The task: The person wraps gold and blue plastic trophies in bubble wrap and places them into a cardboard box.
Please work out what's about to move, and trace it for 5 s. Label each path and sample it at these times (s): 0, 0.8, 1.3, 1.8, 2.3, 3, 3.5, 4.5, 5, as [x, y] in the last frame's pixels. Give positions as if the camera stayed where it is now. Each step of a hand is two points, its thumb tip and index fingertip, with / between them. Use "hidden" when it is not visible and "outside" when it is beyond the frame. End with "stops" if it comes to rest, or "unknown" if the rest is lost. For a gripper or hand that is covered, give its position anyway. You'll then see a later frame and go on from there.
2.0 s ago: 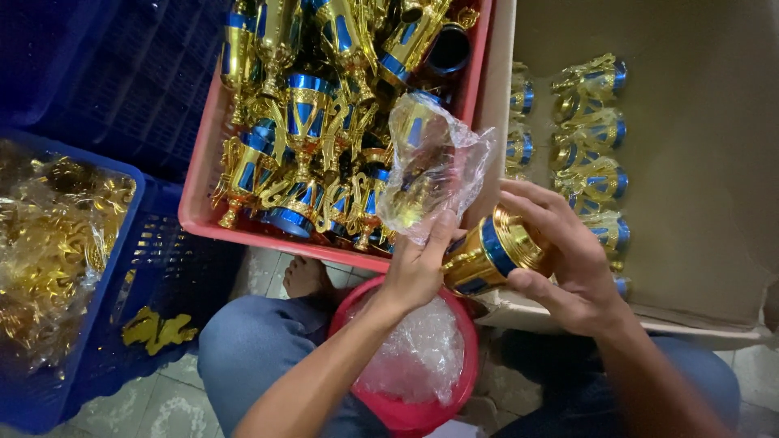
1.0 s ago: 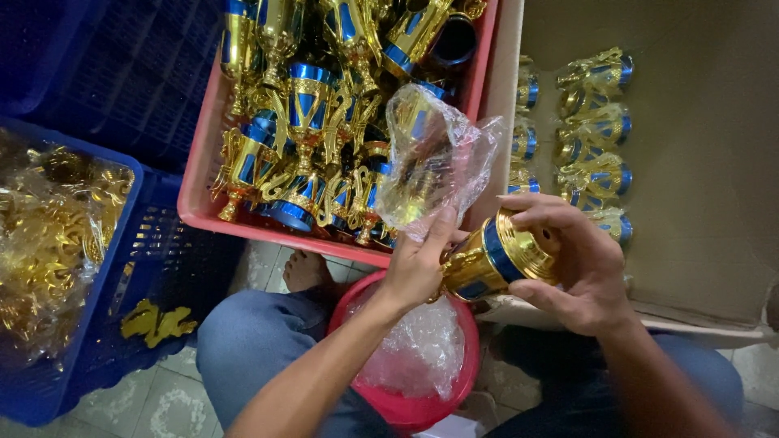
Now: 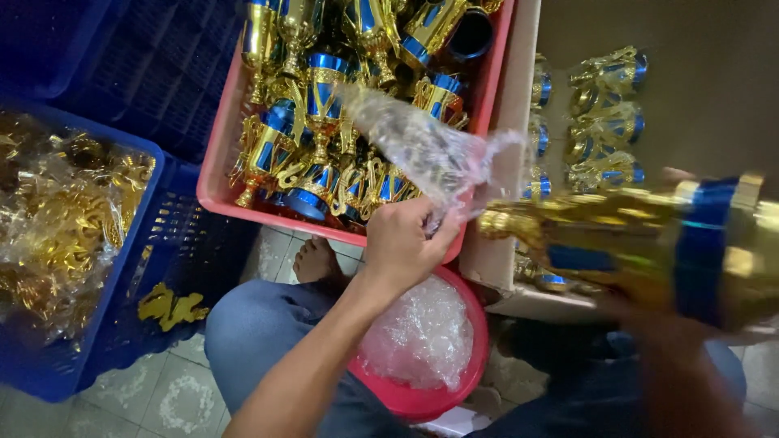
gold and blue plastic trophy: [639, 243] [485, 214] [487, 198] [466, 206] [477, 197] [455, 202] [505, 177] [564, 145] [571, 141]
clear plastic bag: [426, 152] [419, 177] [422, 188] [420, 175] [425, 184] [458, 198] [509, 174] [572, 164] [578, 165]
left hand: [456, 213]/[427, 235] [435, 200]/[435, 232] [467, 244]/[453, 260] [446, 212]/[443, 229] [449, 235]/[431, 251] [502, 259]/[491, 263] [523, 248]/[491, 232] [529, 239]/[503, 222] [536, 243]/[507, 207]
right hand: [625, 280]/[695, 228] [463, 260]/[535, 202] [479, 214]/[551, 168] [446, 246]/[481, 187] [456, 230]/[520, 173] [468, 234]/[482, 226] [494, 193]/[522, 184] [562, 169]/[645, 141] [566, 164]/[677, 164]

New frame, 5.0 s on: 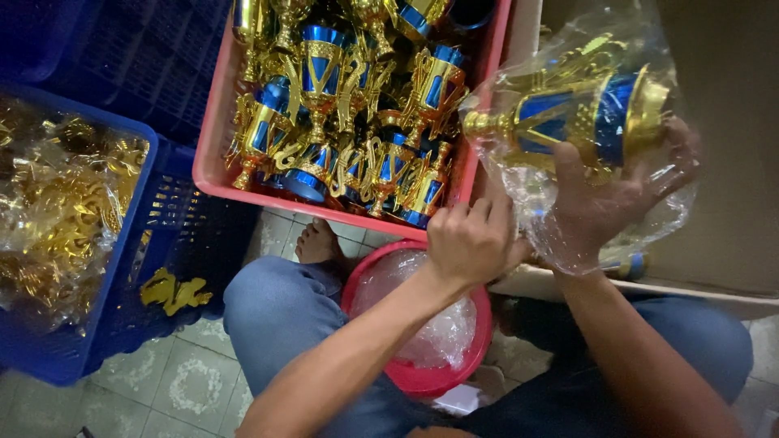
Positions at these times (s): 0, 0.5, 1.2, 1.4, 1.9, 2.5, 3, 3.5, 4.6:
gold and blue plastic trophy: [575, 118] [567, 121] [453, 137] [427, 146] [405, 163] [448, 199] [492, 248] [466, 240] [477, 253]
clear plastic bag: [582, 144] [585, 150] [480, 148] [460, 146] [419, 158] [460, 168] [503, 240] [478, 237] [480, 251]
left hand: [537, 227]/[507, 190] [544, 260]/[526, 263] [480, 193]/[466, 209] [462, 165]/[445, 177] [441, 153]/[439, 175] [422, 158]/[417, 163] [392, 192]/[394, 183] [400, 252]/[414, 251] [436, 221]/[431, 224]
right hand: [569, 143]/[688, 140] [550, 139]/[652, 126] [476, 156]/[493, 131] [454, 164]/[462, 143] [463, 143]/[497, 105] [520, 107]/[555, 109] [644, 198]/[676, 216] [584, 214]/[599, 220] [532, 207]/[533, 241]

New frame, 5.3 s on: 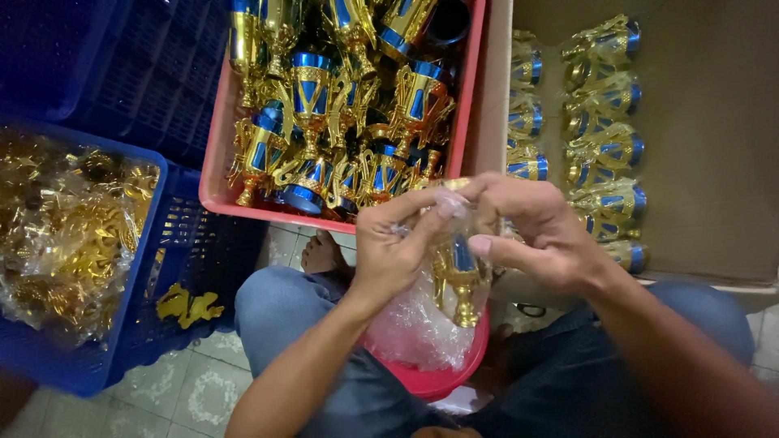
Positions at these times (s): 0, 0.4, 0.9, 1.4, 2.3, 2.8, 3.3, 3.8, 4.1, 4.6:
gold and blue plastic trophy: [459, 253] [437, 248] [443, 230] [435, 258] [456, 263] [448, 240] [448, 231] [447, 236] [439, 244] [441, 255]
clear plastic bag: [458, 246] [438, 240] [443, 224] [435, 253] [458, 259] [453, 239] [451, 226] [447, 234] [440, 239] [445, 250]
left hand: [453, 213]/[461, 199] [384, 194]/[438, 166] [469, 256]/[494, 201] [414, 212]/[444, 190] [447, 238]/[459, 232] [455, 230]/[457, 238] [444, 215]/[450, 209] [441, 230]/[445, 229] [438, 228]/[442, 217] [443, 237]/[450, 224]
right hand: [474, 243]/[476, 250] [476, 198]/[451, 212] [432, 243]/[450, 253] [430, 240]/[448, 254] [447, 218]/[451, 238] [450, 214]/[456, 229] [459, 225]/[461, 199] [450, 217]/[436, 207] [453, 226]/[438, 214] [461, 257]/[453, 252]

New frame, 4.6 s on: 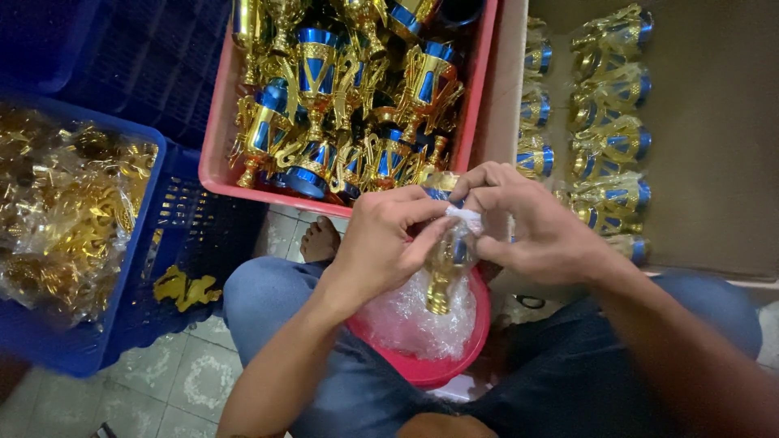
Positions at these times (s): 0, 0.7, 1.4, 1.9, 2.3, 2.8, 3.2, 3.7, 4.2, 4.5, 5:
gold and blue plastic trophy: [448, 241] [449, 227] [441, 249] [452, 190] [454, 212] [457, 220] [441, 205] [458, 218] [470, 235] [472, 231] [470, 220]
clear plastic bag: [452, 236] [451, 224] [443, 243] [452, 190] [454, 210] [457, 218] [443, 203] [457, 214] [471, 230] [473, 225] [470, 217]
left hand: [450, 222]/[457, 210] [438, 206]/[448, 201] [420, 178]/[423, 183] [431, 192]/[442, 208] [424, 184]/[434, 197] [431, 190]/[436, 203] [456, 206]/[448, 208] [472, 213]/[473, 196] [465, 213]/[467, 206] [469, 204]/[465, 205] [464, 201]/[460, 202]
right hand: [468, 243]/[461, 238] [459, 192]/[459, 189] [479, 237]/[473, 244] [490, 193]/[467, 184] [478, 201]/[473, 197] [480, 227]/[468, 233] [452, 233]/[460, 216] [455, 224]/[462, 222] [474, 209]/[472, 219] [470, 213]/[477, 214] [466, 203]/[465, 194]

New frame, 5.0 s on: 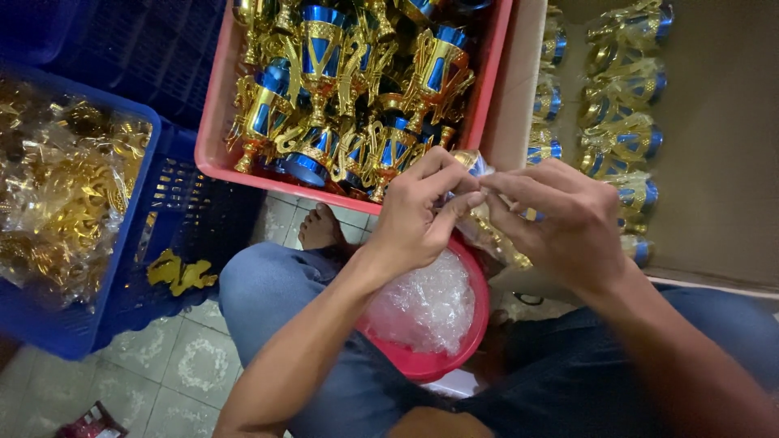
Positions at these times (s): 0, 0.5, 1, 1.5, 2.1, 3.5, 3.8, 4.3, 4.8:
gold and blue plastic trophy: [487, 213] [483, 228] [496, 226] [486, 224] [475, 194] [585, 171] [577, 161] [590, 153] [578, 160]
clear plastic bag: [487, 211] [485, 224] [498, 223] [486, 222] [477, 193] [585, 171] [577, 161] [590, 153] [578, 160]
left hand: [482, 193]/[476, 194] [484, 196]/[477, 196] [493, 206]/[494, 207] [487, 198]/[481, 199] [460, 174]/[460, 175] [346, 278]/[346, 244] [332, 282]/[336, 255] [352, 292]/[347, 254] [346, 285]/[343, 260]
right hand: [483, 195]/[483, 186] [489, 209]/[483, 206] [478, 229]/[492, 233] [497, 206]/[488, 193] [519, 210]/[525, 148] [568, 151]/[602, 128] [564, 150]/[592, 131] [575, 150]/[611, 126] [563, 160]/[597, 138]

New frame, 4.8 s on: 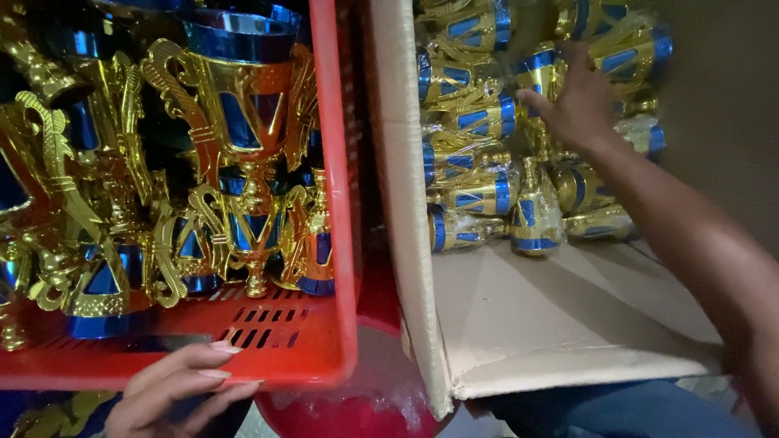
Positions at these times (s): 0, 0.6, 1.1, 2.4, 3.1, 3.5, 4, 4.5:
clear plastic bag: hidden hidden hidden [373, 297] [341, 354] [324, 289] [354, 291] [329, 292]
left hand: [241, 408]/[226, 379] [227, 403]/[240, 361] [220, 391]/[231, 360] outside/[52, 357] [295, 391]/[290, 288] [255, 343]/[290, 297] [306, 311]/[311, 310] [337, 303]/[309, 295]
right hand: [519, 92]/[565, 48] [575, 46]/[576, 28] [523, 79]/[561, 21] [375, 306]/[378, 282] [366, 343]/[364, 333] [430, 208]/[439, 207] [387, 243]/[414, 262] [368, 272]/[341, 279]

